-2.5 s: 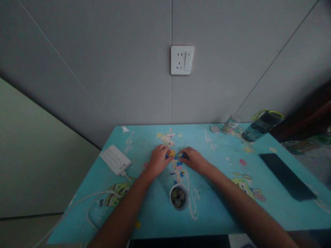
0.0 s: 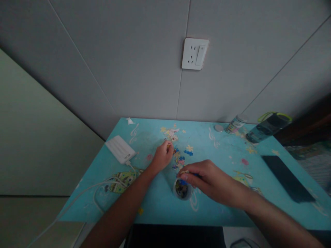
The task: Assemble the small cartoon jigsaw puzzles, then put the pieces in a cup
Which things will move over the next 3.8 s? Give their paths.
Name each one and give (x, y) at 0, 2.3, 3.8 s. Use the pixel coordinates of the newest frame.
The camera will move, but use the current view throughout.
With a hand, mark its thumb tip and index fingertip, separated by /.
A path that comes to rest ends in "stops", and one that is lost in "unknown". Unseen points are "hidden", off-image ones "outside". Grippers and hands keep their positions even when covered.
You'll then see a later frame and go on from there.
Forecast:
left hand: (172, 146)/(173, 148) (168, 143)/(168, 142) (167, 154)/(168, 154)
right hand: (183, 177)/(186, 188) (178, 155)/(175, 153) (182, 161)/(180, 158)

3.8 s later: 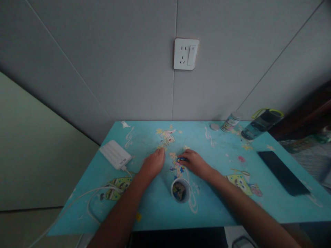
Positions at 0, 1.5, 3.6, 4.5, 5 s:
small bunch of blue jigsaw pieces: (180, 169) (180, 169) (180, 169) (175, 164) (178, 159)
left hand: (164, 155)/(165, 156) (169, 152)/(174, 158) (165, 149)/(166, 155) (174, 171)/(169, 167) (173, 171)/(171, 170)
right hand: (179, 162)/(177, 159) (174, 157)/(171, 156) (182, 165)/(178, 161) (178, 168)/(176, 166) (180, 163)/(178, 159)

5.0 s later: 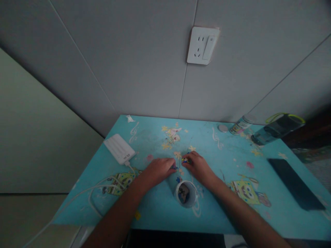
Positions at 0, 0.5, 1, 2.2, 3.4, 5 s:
handful of yellow and blue jigsaw pieces: hidden hidden (186, 185) hidden (190, 194) hidden
small bunch of blue jigsaw pieces: (185, 161) (183, 170) hidden hidden hidden hidden
left hand: (177, 171)/(175, 170) (163, 155)/(159, 158) (192, 185)/(188, 189) (191, 197)/(195, 190) (195, 203)/(194, 196) (214, 189)/(205, 178)
right hand: (184, 163)/(182, 159) (181, 174)/(177, 169) (183, 176)/(182, 173) (187, 174)/(185, 175) (186, 175)/(183, 173) unknown

